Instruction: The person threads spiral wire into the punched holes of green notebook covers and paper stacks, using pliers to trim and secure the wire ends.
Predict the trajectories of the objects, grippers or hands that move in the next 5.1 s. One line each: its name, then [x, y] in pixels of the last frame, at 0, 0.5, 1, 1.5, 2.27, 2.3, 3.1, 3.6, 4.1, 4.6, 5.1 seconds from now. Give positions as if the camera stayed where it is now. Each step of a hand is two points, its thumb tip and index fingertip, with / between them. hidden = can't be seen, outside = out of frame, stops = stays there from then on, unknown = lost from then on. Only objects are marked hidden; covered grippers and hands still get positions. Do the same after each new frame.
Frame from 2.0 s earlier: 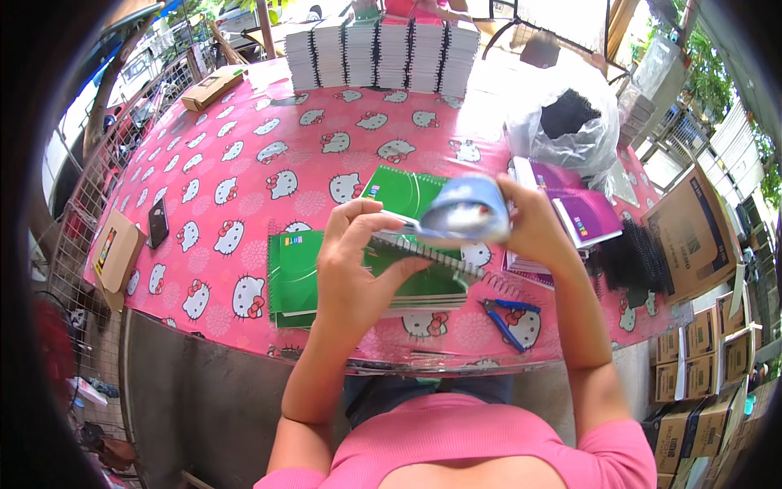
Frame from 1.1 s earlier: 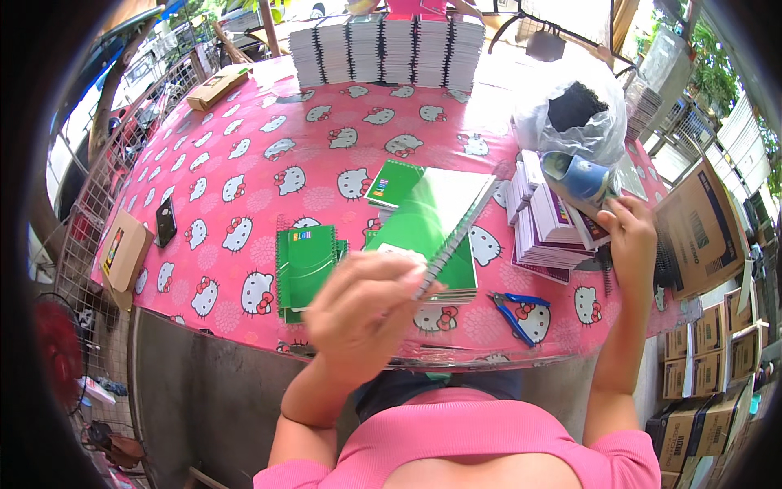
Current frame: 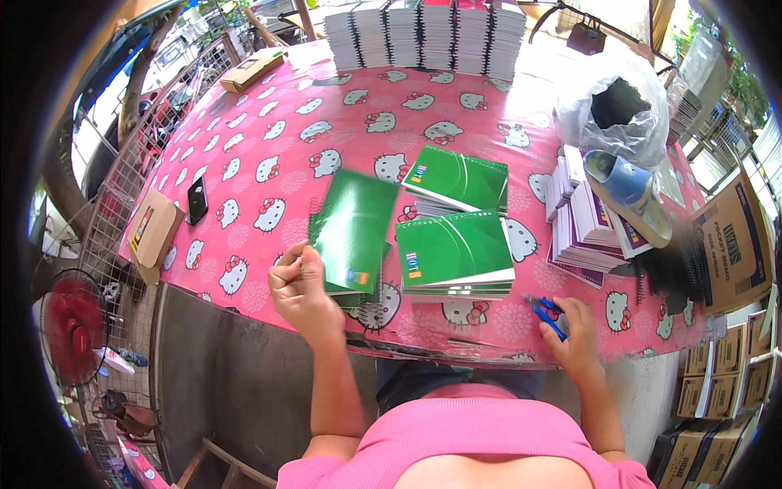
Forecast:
blue slide sandal: [627, 196] [627, 196] [627, 196] [627, 196] [627, 196] [627, 196] [627, 196] [627, 196] [648, 137] [536, 220] [598, 205]
green notebook: [356, 230] [339, 253] stops
green notebook: [455, 248] [500, 240] [486, 248] [475, 246] [485, 251] [486, 250] [483, 253] [484, 256] [483, 256] [478, 259] [469, 258]
black spiral wire: [389, 238] hidden hidden hidden [311, 247] stops
black spiral wire: hidden hidden hidden hidden [594, 255] [576, 254] [552, 259] [532, 257] [556, 269] [536, 277] [531, 263]
left hand: [311, 252]/[307, 267] [344, 232]/[302, 204] [476, 242]/[472, 226] [463, 244]/[459, 223] [495, 253]/[487, 233] [496, 253]/[486, 234] [500, 256]/[492, 237] [499, 259]/[494, 239] [490, 257]/[480, 232] [486, 263]/[476, 239] [465, 258]/[448, 228]
right hand: [543, 326]/[559, 295] [528, 235]/[536, 223] [474, 267]/[498, 226] [701, 282]/[702, 271] [602, 264]/[606, 242] [567, 269]/[570, 247] [531, 258]/[543, 237] [518, 267]/[531, 249] [643, 193]/[653, 163] [570, 224]/[552, 197] [537, 225]/[548, 179]

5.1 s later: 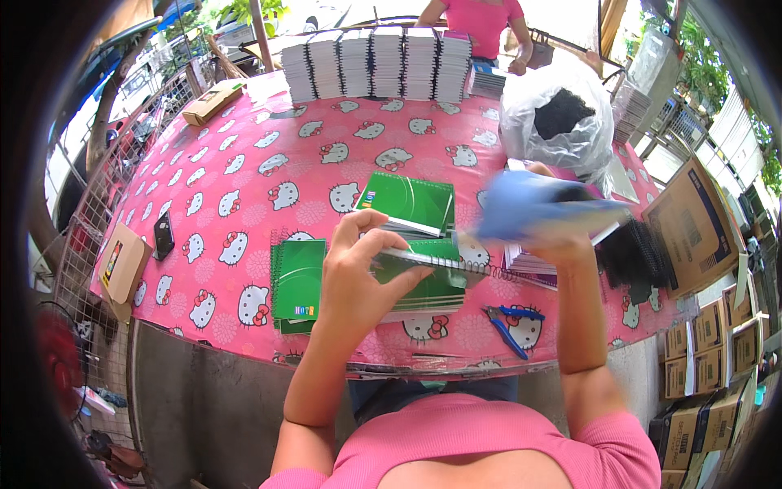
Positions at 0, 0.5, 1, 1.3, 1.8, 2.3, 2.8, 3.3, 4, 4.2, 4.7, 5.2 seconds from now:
blue slide sandal: [544, 208] [472, 219] [420, 208] [490, 182] [581, 194] stops
blue-handled pliers: [506, 322] [506, 322] [506, 322] [506, 322] [506, 322] [489, 328] [496, 308] [515, 315] stops
green notebook: [422, 269] [425, 267] [423, 259] [426, 254] [398, 249] [407, 262] [392, 261] [305, 276] [297, 269] stops
green notebook: hidden hidden hidden hidden hidden hidden [413, 267] [409, 262] [427, 261] [447, 267] [455, 254] [445, 260]
black spiral wire: [483, 269] [455, 263] [437, 249] [435, 247] [431, 246] [438, 268] [402, 252] [330, 282] [325, 276] [324, 274] stops
black spiral wire: hidden hidden hidden hidden hidden hidden hidden hidden hidden hidden [624, 246] [515, 261]
left hand: [419, 271]/[400, 244] [403, 259]/[374, 227] [381, 261]/[371, 234] [384, 259]/[373, 236] [423, 303]/[428, 294] [435, 306]/[427, 301] [375, 286]/[356, 274] [325, 239]/[317, 215] [414, 271]/[390, 226] [417, 276]/[416, 261] [431, 263]/[428, 244] [435, 272]/[432, 252]
right hand: [486, 233]/[493, 189] [467, 252]/[461, 203] [436, 224]/[437, 175] [479, 212]/[485, 163] [572, 246]/[593, 228] [492, 345]/[492, 304] [503, 320]/[497, 308] [451, 259]/[458, 250] [432, 282]/[446, 256] [537, 290]/[544, 291] [623, 253]/[624, 244] [498, 264]/[494, 244]

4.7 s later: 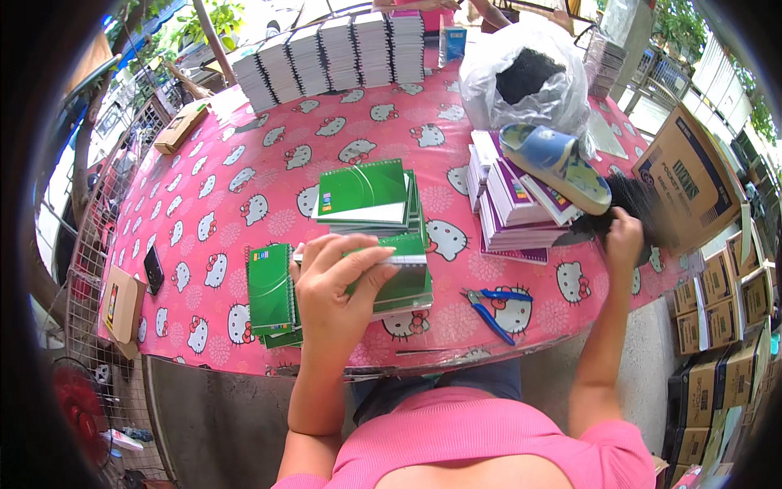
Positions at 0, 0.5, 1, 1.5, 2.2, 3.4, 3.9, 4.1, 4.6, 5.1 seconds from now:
blue slide sandal: [556, 165] [556, 165] [556, 165] [556, 165] [542, 151] [528, 175] [444, 222] [431, 209] [405, 183] [540, 146]
green notebook: [381, 267] [370, 277] [358, 280] [359, 281] [368, 280] [365, 283] [370, 271] [373, 265] [382, 260] [369, 255]
black spiral wire: [615, 211] [482, 251] [445, 261] [431, 263] [468, 261] [469, 278] [477, 269] [449, 251] [404, 242] [387, 238]
left hand: [389, 265]/[381, 246] [394, 274]/[387, 254] [398, 277]/[387, 258] [398, 275]/[388, 258] [400, 279]/[390, 256] [394, 282]/[376, 264] [393, 273]/[374, 243] [387, 264]/[365, 225] [339, 264]/[320, 236] [338, 255]/[315, 247]
right hand: [614, 218]/[614, 209] [463, 257]/[453, 237] [429, 277]/[430, 249] [416, 268]/[420, 254] [556, 176]/[578, 158] [478, 233]/[440, 175] [453, 242]/[435, 190] [443, 225]/[426, 175] [411, 195]/[379, 161] [552, 178]/[565, 162]

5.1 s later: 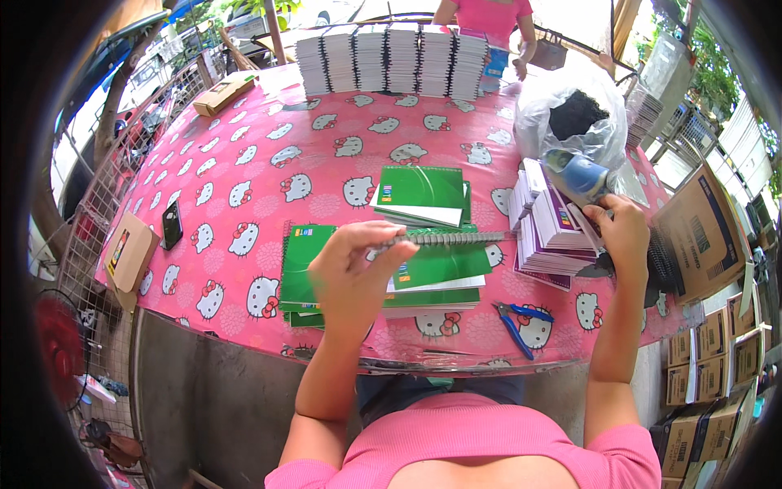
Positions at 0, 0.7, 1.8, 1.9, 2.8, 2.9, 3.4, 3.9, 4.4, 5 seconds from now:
blue-handled pliers: [516, 319] [496, 325] [513, 322] [511, 319] [537, 316] stops
green notebook: [442, 248] [434, 258] [324, 247] [307, 267] stops
green notebook: hidden [435, 257] [435, 257] [435, 257] [434, 283] [434, 272] [445, 273] [429, 275] stops
black spiral wire: [452, 237] [462, 261] [291, 233] [282, 255] [282, 262] stops
black spiral wire: hidden hidden hidden hidden hidden hidden [611, 266] [525, 269] [503, 267] [489, 269]
left hand: [408, 243]/[389, 231] [446, 307]/[457, 291] [279, 274]/[272, 284] [274, 282]/[266, 288] [416, 288]/[401, 241] [421, 281]/[408, 236] [461, 269]/[460, 250] [456, 275]/[455, 256] [462, 277]/[463, 255] [451, 277]/[451, 254]
right hand: [590, 213]/[602, 202] [485, 350]/[497, 306] [508, 332]/[520, 303] [504, 327]/[517, 298] [454, 290]/[472, 272] [455, 283]/[470, 263] [611, 265]/[614, 263] [515, 288]/[519, 267] [499, 285]/[495, 268] [478, 274]/[489, 264]

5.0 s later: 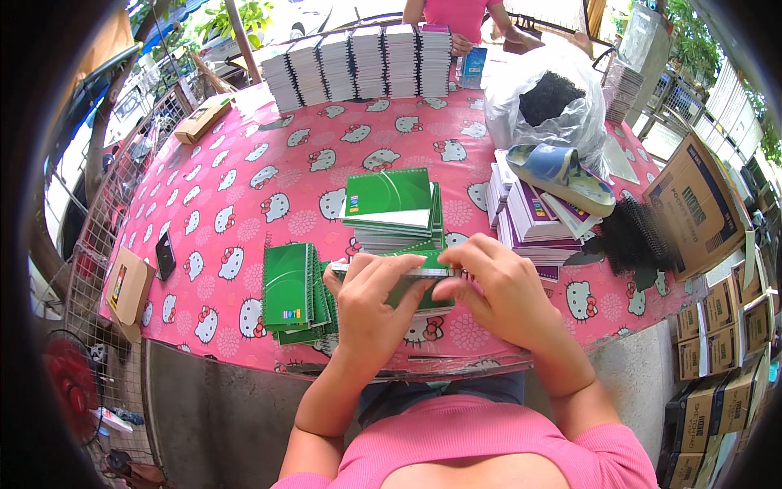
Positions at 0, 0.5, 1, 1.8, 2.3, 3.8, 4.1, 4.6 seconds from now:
blue slide sandal: [561, 176] [558, 175] [597, 128] [476, 224] [486, 205] [563, 180] stops
blue-handled pliers: [507, 320] [507, 320] [507, 320] [507, 320] [507, 320] [499, 324] [463, 334] [509, 316]
green notebook: [403, 282] [403, 284] [401, 281] [400, 289] [409, 274] [396, 272] [396, 273] [323, 268]
black spiral wire: [457, 273] [489, 282] [493, 278] [471, 290] [459, 289] [423, 276] [423, 279] [316, 265]
left hand: [422, 284]/[417, 261] [422, 288]/[415, 265] [423, 285]/[414, 266] [423, 292]/[409, 264] [418, 285]/[395, 241] [418, 315]/[408, 304] [420, 320]/[413, 313] [288, 288]/[265, 284]
right hand: [445, 280]/[457, 267] [578, 184]/[599, 167] [618, 165]/[619, 143] [486, 245]/[470, 210] [471, 233]/[466, 198] [502, 334]/[510, 308] [460, 347]/[462, 310] [503, 326]/[508, 297]

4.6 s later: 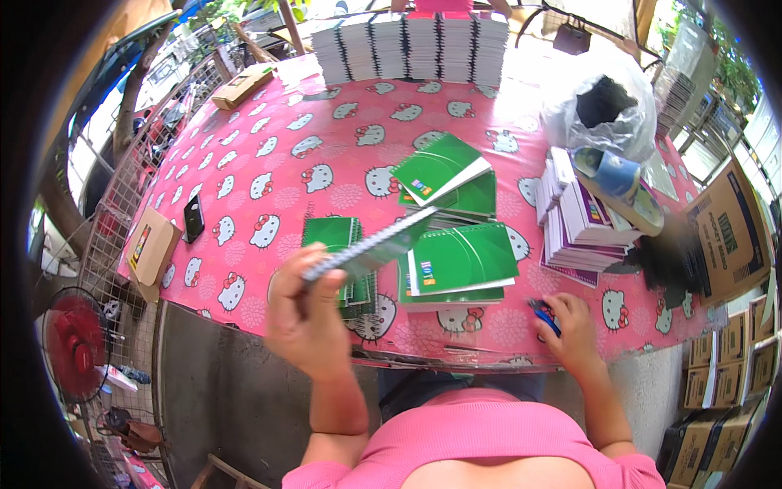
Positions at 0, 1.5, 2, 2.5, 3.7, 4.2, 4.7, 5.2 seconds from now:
green notebook: [376, 247] [325, 260] stops
green notebook: [462, 258] [462, 258] [462, 258] [472, 247] [490, 253] [485, 255] [486, 260] [478, 259]
black spiral wire: [369, 242] [350, 262] stops
black spiral wire: hidden hidden hidden hidden [642, 250] [669, 248] [511, 298] [525, 267]
left hand: [332, 264]/[308, 258] outside unknown
right hand: [538, 325]/[547, 296] [538, 276]/[549, 257] [527, 268]/[536, 250] [498, 245]/[508, 236] [632, 254]/[640, 252] [654, 249]/[656, 231] [504, 310]/[513, 240] [523, 276]/[515, 254]

